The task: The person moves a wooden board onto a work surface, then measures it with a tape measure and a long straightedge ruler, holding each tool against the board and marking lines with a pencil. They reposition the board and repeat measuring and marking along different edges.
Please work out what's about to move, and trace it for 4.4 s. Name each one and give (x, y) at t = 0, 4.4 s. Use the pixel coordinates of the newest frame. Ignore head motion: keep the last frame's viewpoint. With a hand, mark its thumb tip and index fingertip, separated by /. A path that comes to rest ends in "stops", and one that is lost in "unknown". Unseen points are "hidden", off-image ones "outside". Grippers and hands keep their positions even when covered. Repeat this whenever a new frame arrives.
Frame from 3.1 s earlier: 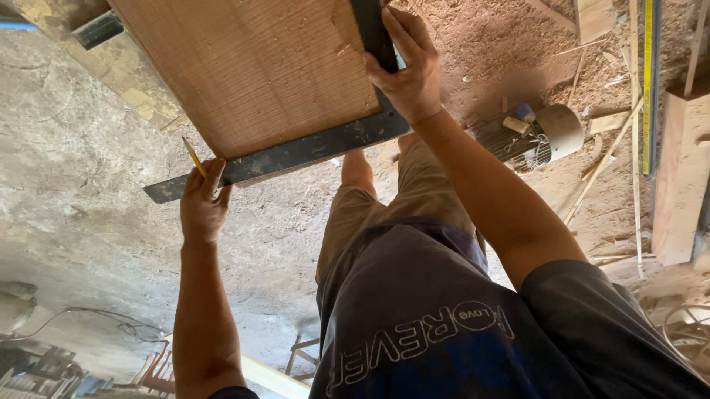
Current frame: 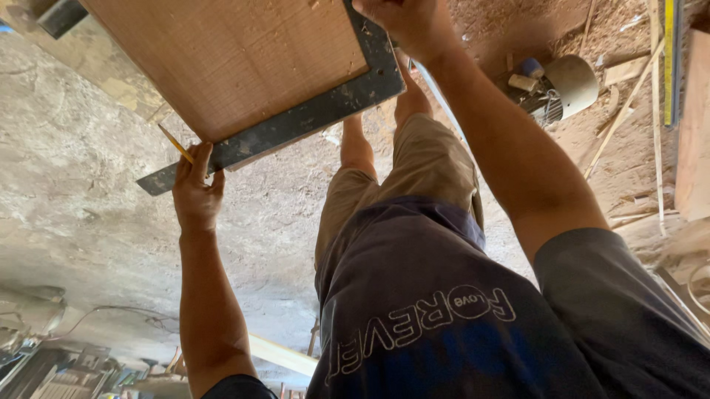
yellow pencil: (177, 145) (400, 107)
left hand: (220, 169)/(209, 144) (394, 128)/(392, 112)

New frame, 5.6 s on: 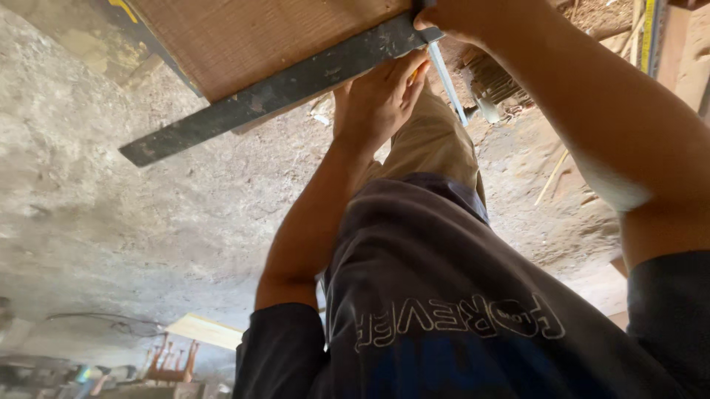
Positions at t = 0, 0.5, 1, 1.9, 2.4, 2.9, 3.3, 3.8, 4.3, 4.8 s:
large black metal framing square: (294, 85) (283, 89) (288, 85) (318, 68) (346, 197) (444, 92) outside outside outside hidden
yellow pencil: (419, 70) (408, 71) (286, 159) (113, 157) (275, 182) (175, 81) (256, 37) hidden hidden hidden
tape measure with yellow blade: hidden hidden hidden hidden hidden hidden hidden outside (324, 79) (392, 189)
left hand: (421, 79)/(418, 60) (402, 97)/(400, 76) (292, 149)/(289, 132) (143, 163)/(139, 154) (307, 207)/(289, 203) (276, 114)/(232, 81) (277, 62)/(270, 45) (269, 116)/(269, 105) (277, 79)/(285, 51) outside
right hand: (418, 22)/(432, 11) (426, 23)/(450, 2) (434, 20)/outside outside (444, 147)/(465, 84) (499, 165)/(523, 163) outside outside (311, 116)/(308, 47) (384, 192)/(380, 171)

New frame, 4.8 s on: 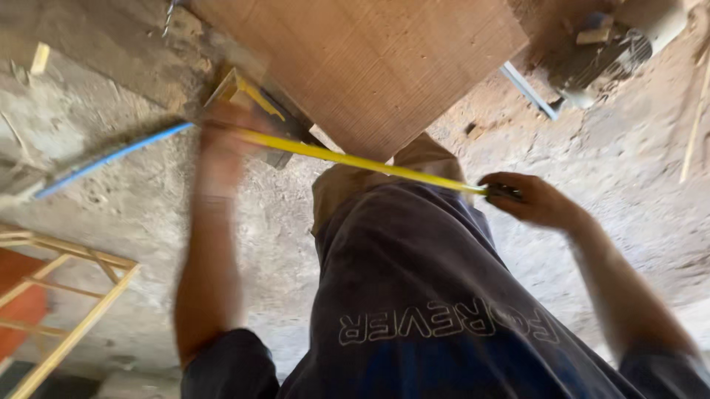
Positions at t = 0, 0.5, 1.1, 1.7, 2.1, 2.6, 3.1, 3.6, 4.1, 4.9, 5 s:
tape measure with yellow blade: (494, 191) (508, 136) (493, 123) (505, 138) (479, 118) (476, 119) (469, 119) stops
left hand: (245, 134)/(244, 117) (380, 27)/(379, 43) outside outside (384, 15)/outside (396, 30)/outside (387, 28)/outside (390, 30)/outside stops
right hand: (486, 199)/(476, 183) (493, 135)/(491, 127) (481, 118)/(482, 119) (492, 132)/(494, 131) (469, 112)/(470, 109) (467, 114)/(467, 108) (459, 110)/(458, 104) stops

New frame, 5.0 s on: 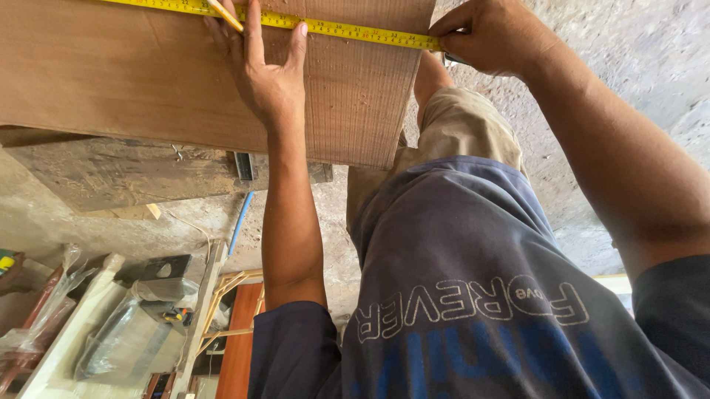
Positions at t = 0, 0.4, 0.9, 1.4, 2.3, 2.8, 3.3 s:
yellow pencil: (226, 16) (227, 16) (233, 1) outside (243, 25) (238, 36) hidden
tape measure with yellow blade: (455, 44) (454, 45) (440, 56) (307, 7) (468, 72) (465, 70) (445, 74)
left hand: (303, 29)/outside (305, 30)/outside (303, 23)/outside (295, 9)/outside (298, 22)/outside (296, 35)/(249, 13) (297, 36)/(254, 17)
right hand: (441, 40)/(435, 32) (441, 43)/(433, 34) (417, 57)/(428, 27) (343, 43)/outside (457, 81)/(433, 52) (459, 81)/(437, 58) (435, 84)/(413, 55)

